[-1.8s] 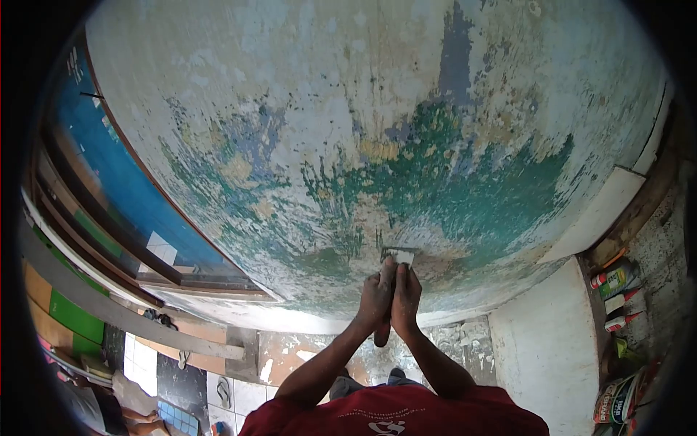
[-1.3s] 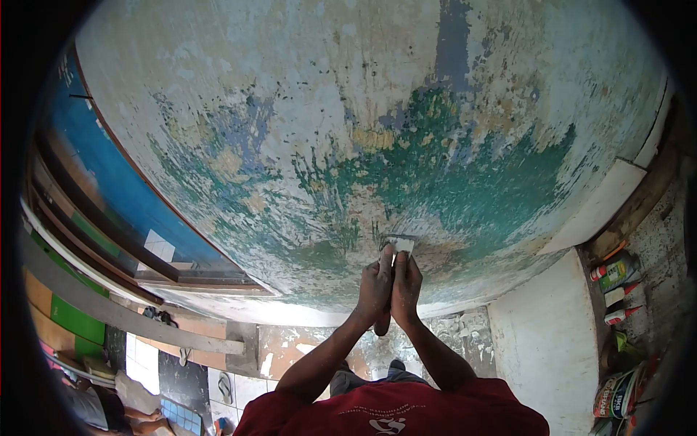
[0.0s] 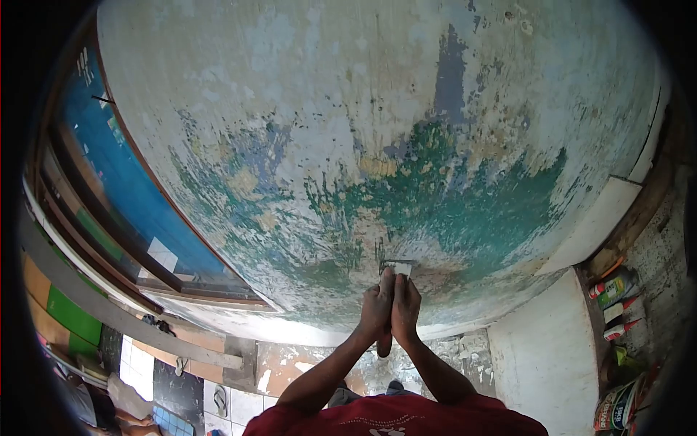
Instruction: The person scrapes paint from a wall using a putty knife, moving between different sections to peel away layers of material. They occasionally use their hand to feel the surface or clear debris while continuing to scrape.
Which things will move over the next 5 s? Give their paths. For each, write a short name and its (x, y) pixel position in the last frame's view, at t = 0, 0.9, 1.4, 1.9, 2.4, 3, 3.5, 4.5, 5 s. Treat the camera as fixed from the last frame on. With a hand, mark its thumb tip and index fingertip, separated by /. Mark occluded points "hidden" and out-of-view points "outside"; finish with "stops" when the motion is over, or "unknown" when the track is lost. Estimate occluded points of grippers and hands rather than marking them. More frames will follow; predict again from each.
metal putty knife with red and black handle: (392, 302) (389, 289) (389, 278) (391, 295) (392, 296) (390, 285) (362, 345) (371, 313) (383, 296)
left hand: (385, 269)/(398, 288) (383, 254)/(395, 279) (383, 245)/(399, 275) (386, 259)/(398, 285) (388, 258)/(400, 282) (388, 248)/(400, 279) (351, 317)/(367, 323) (367, 280)/(379, 309) (374, 269)/(391, 293)
right hand: (400, 275)/(391, 280) (398, 261)/(387, 266) (400, 254)/(387, 255) (402, 268)/(388, 270) (404, 266)/(390, 272) (402, 257)/(389, 261) (365, 351)/(360, 364) (380, 292)/(377, 288) (386, 271)/(382, 282)

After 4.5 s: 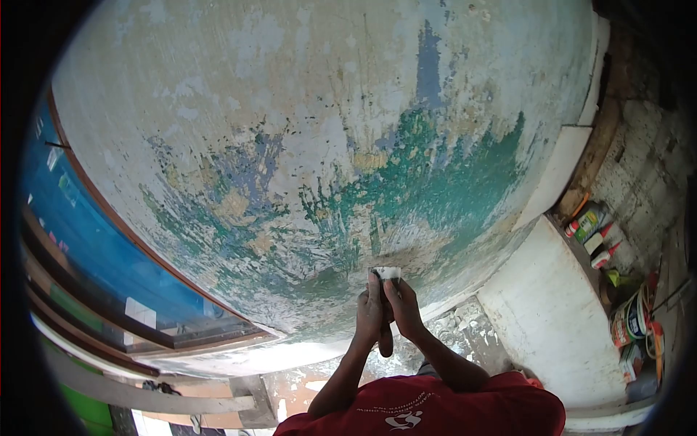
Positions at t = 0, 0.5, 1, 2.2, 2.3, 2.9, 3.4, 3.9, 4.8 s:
metal putty knife with red and black handle: (384, 306) (389, 287) (391, 291) (392, 291) (390, 288) (390, 286) (389, 279) (388, 269) (383, 297)
left hand: (372, 276)/(391, 300) (373, 264)/(394, 283) (376, 262)/(395, 283) (377, 259)/(396, 277) (378, 257)/(394, 274) (373, 248)/(394, 269) (377, 240)/(394, 255) (374, 227)/(400, 242) (369, 262)/(390, 278)
right hand: (387, 283)/(381, 281) (386, 263)/(384, 274) (388, 265)/(385, 275) (389, 260)/(387, 272) (388, 257)/(384, 267) (390, 250)/(383, 259) (390, 242)/(380, 246) (389, 229)/(380, 241) (381, 266)/(377, 276)

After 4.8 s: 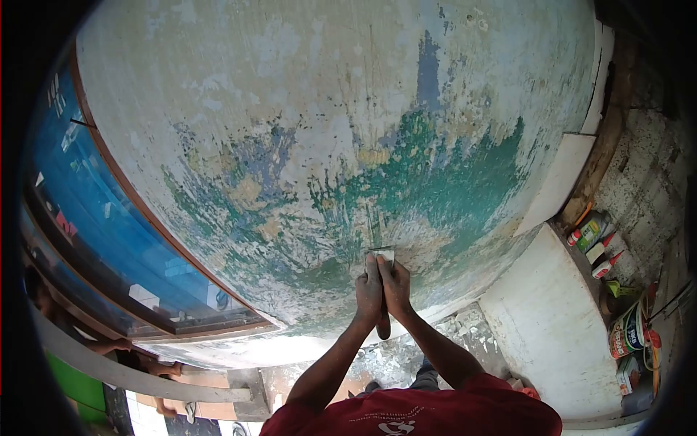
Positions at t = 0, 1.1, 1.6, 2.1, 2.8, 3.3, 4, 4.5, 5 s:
metal putty knife with red and black handle: (382, 289) (383, 281) (384, 284) (387, 282) (385, 275) (382, 270) (383, 300) (374, 279) (373, 322)
left hand: (370, 254)/(390, 272) (373, 247)/(387, 270) (376, 250)/(388, 274) (375, 249)/(394, 269) (378, 241)/(390, 267) (371, 231)/(389, 252) (372, 262)/(389, 278) (357, 242)/(381, 263) (358, 289)/(381, 299)
right hand: (381, 259)/(377, 269) (384, 249)/(378, 257) (385, 255)/(379, 262) (386, 252)/(385, 265) (384, 246)/(383, 257) (381, 236)/(378, 245) (383, 265)/(378, 269) (375, 246)/(367, 251) (374, 291)/(369, 300)

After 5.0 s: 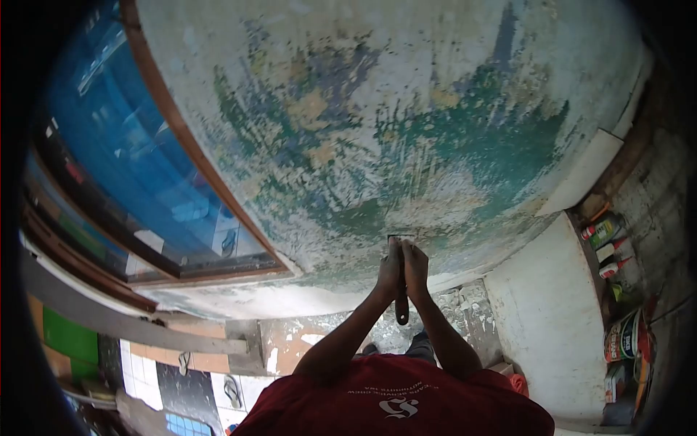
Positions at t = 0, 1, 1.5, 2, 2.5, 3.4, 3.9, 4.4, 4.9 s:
metal putty knife with red and black handle: (401, 275) (380, 284) (336, 281) (317, 299) (298, 295) (289, 285) stops
left hand: (391, 238)/(410, 252) (361, 254)/(384, 266) (341, 261)/(332, 258) (308, 270)/(319, 283) (300, 269)/(299, 278) (296, 264)/(294, 270) stops
right hand: (406, 242)/(399, 252) (377, 252)/(376, 264) (330, 260)/(332, 262) (322, 268)/(318, 280) (306, 267)/(298, 277) (305, 258)/(299, 268) stops

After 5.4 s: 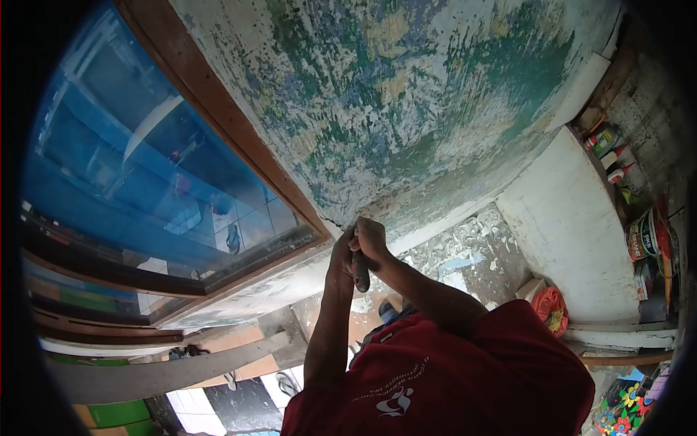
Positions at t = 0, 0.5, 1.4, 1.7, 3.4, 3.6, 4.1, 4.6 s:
left hand: (351, 225)/(355, 232) (352, 225)/(358, 232) (351, 221)/(355, 229) (358, 222)/(365, 223) (351, 226)/(360, 230) (351, 227)/(361, 230) (356, 223)/(365, 231) (361, 224)/(370, 227)

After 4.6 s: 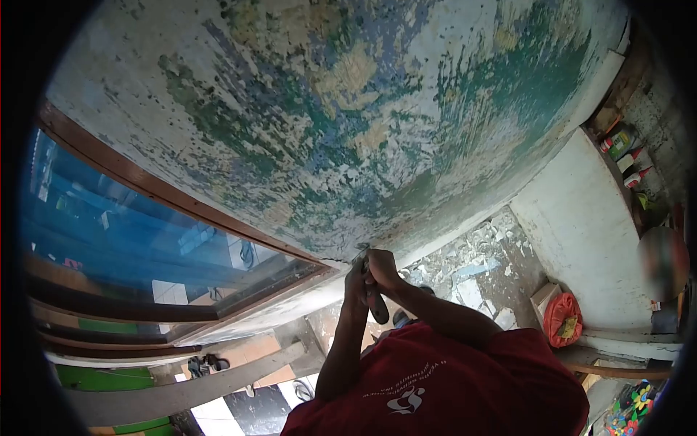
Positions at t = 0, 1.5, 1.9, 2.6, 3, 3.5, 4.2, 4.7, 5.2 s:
metal putty knife with red and black handle: (370, 283) (385, 303) (410, 269) (404, 217) (346, 236) (395, 260) (432, 161) (475, 161) (530, 213)
left hand: (362, 258)/(371, 262) (358, 281)/(379, 286) (373, 262)/(379, 254) (381, 247)/(391, 238) (344, 275)/(345, 273) (307, 262)/(291, 259) (347, 216)/(294, 215) (371, 212)/(312, 206) (375, 213)/(311, 205)
right hand: (368, 252)/(363, 263) (393, 307)/(390, 310) (432, 284)/(428, 266) (359, 228)/(391, 229) (346, 239)/(372, 245) (402, 293)/(446, 269) (402, 172)/(445, 175) (412, 180)/(456, 191) (454, 234)/(475, 234)

